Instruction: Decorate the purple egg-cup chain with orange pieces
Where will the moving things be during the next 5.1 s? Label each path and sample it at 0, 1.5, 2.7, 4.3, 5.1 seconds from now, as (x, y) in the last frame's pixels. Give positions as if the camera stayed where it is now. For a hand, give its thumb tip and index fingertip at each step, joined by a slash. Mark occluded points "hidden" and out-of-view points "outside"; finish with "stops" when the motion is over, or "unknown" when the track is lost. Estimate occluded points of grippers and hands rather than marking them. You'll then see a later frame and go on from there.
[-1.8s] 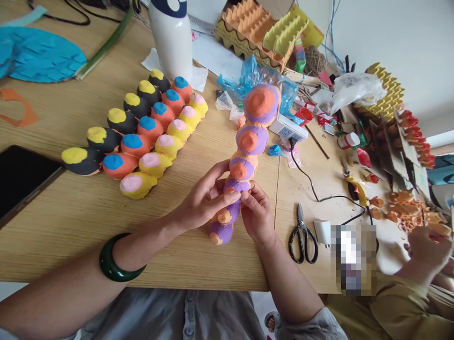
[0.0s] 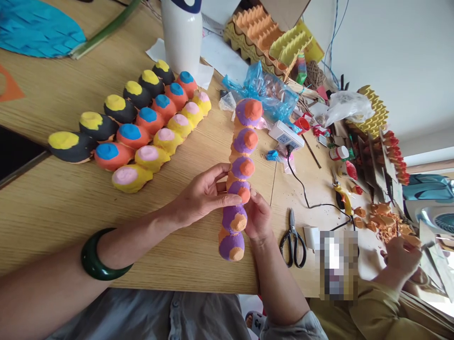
purple egg-cup chain: (241, 179) (240, 176) (238, 176) (224, 186) (225, 185)
left hand: (245, 198)/(244, 175) (247, 200)/(244, 173) (242, 192)/(244, 174) (225, 170)/(223, 158) (230, 191)/(233, 183)

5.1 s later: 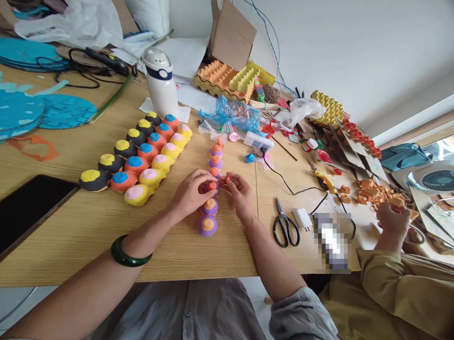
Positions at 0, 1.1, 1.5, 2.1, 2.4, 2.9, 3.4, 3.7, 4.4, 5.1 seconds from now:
purple egg-cup chain: (212, 187) (214, 178) stops
small orange clay piece: (227, 178) (226, 178) (229, 178) (223, 184) (221, 183) (222, 182) (221, 183) stops
left hand: (216, 189)/(218, 184) (214, 187)/(215, 179) (215, 186)/(215, 173) (220, 185)/(224, 179) (218, 185)/(224, 180) (219, 185)/(224, 182) (219, 184)/(225, 178) (218, 184)/(223, 181) (218, 184)/(224, 177) (218, 183)/(221, 177)
right hand: (226, 179)/(227, 176) (226, 178)/(225, 179) (228, 177)/(226, 178) (226, 179)/(222, 190) (221, 182)/(219, 190) (223, 180)/(222, 195) (223, 181)/(219, 189) (223, 182)/(217, 190) (221, 184)/(218, 187) (222, 183)/(218, 185)

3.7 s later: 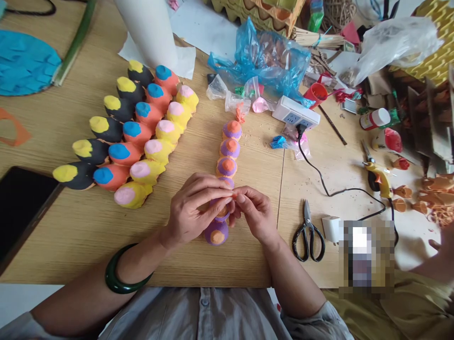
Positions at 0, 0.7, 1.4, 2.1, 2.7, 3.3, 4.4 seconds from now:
small orange clay piece: (233, 196) (232, 195) (230, 195) (224, 189) (232, 193) (232, 190) (234, 193)
left hand: (229, 195)/(237, 194) (230, 196)/(238, 190) (229, 194)/(234, 188) (224, 190)/(231, 188) (228, 193)/(238, 191) (226, 193)/(240, 183) (228, 192)/(238, 190)
right hand: (236, 195)/(228, 201) (234, 199)/(229, 196) (235, 196)/(230, 194) (250, 184)/(249, 182) (236, 196)/(231, 197) (237, 192)/(237, 193) (238, 191)/(231, 181)

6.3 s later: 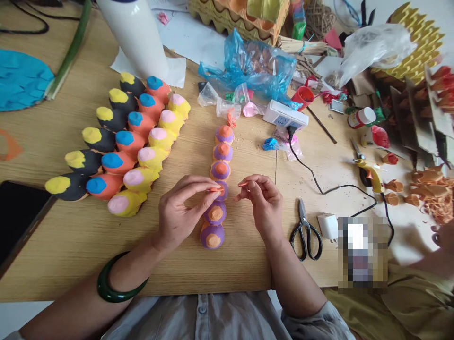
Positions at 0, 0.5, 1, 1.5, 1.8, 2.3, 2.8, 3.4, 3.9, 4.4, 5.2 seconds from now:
purple egg-cup chain: (219, 182) (219, 182) (219, 182) (219, 182) (219, 182) (219, 182) (219, 182) (219, 182) (219, 182) (219, 183) (215, 169)
small orange clay piece: (215, 190) (204, 188) hidden hidden hidden hidden hidden hidden hidden hidden (202, 200)
left hand: (216, 192)/(220, 190) (204, 188)/(215, 193) (199, 184)/(204, 197) (202, 186)/(205, 201) (204, 183)/(208, 185) (193, 173)/(199, 162) (194, 171)/(197, 171) (191, 169)/(189, 162) (197, 173)/(196, 171) (203, 208)/(206, 205) (205, 203)/(203, 181)
right hand: (248, 181)/(245, 183) (250, 180)/(242, 181) (247, 184)/(245, 172) (252, 176)/(243, 181) (253, 177)/(242, 179) (245, 185)/(242, 181) (253, 178)/(244, 182) (245, 178)/(242, 178) (239, 180)/(237, 180) (231, 188)/(232, 189) (236, 187)/(236, 190)

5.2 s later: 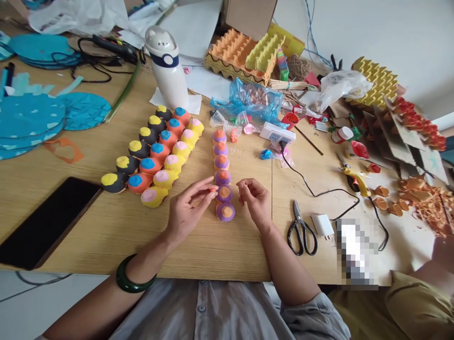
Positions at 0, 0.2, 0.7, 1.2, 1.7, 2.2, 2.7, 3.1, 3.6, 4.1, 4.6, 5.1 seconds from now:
small orange clay piece: (214, 191) (216, 190) (223, 188) (229, 187) (226, 190) (225, 191) stops
small orange clay piece: hidden hidden hidden hidden hidden hidden hidden hidden hidden hidden (235, 195) (230, 218)
left hand: (215, 193)/(214, 178) (221, 194)/(228, 181) (221, 195)/(235, 183) (221, 196)/(232, 178) (227, 195)/(231, 177) (225, 192)/(229, 178) (218, 187)/(221, 177) (225, 190)/(227, 184) (223, 188)/(226, 185) (210, 189)/(212, 182) (213, 219)/(206, 196) (224, 220)/(223, 201)
right hand: (239, 182)/(239, 187) (239, 183)/(234, 188) (238, 182)/(234, 188) (232, 186)/(231, 192) (231, 187)/(229, 193) (231, 186)/(230, 192) (231, 186)/(230, 191) (229, 187)/(229, 193) (230, 186)/(229, 190) (238, 182)/(236, 184) (233, 196)/(233, 196) (230, 217)/(231, 215)

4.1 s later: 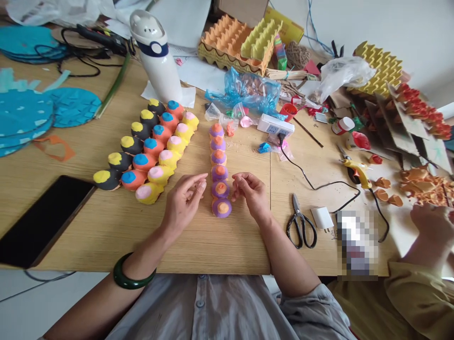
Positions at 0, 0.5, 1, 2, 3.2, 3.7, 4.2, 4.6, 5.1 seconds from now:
purple egg-cup chain: (219, 167) (219, 167) (218, 172) (221, 173) (240, 146) (241, 143) (247, 142) stops
small orange clay piece: hidden (231, 189) (227, 212) hidden (228, 188) (226, 186) (223, 186) stops
left hand: (206, 184)/(208, 176) (210, 214)/(203, 191) (221, 214)/(220, 196) (217, 211)/(219, 197) (229, 180)/(231, 169) (232, 187)/(228, 171) (232, 188)/(228, 166) (232, 188)/(227, 164) (227, 184)/(228, 167)
right hand: (235, 176)/(233, 178) (229, 191)/(230, 191) (227, 211)/(228, 209) (220, 219)/(212, 212) (243, 156)/(235, 167) (240, 158)/(233, 164) (241, 160)/(236, 163) stops

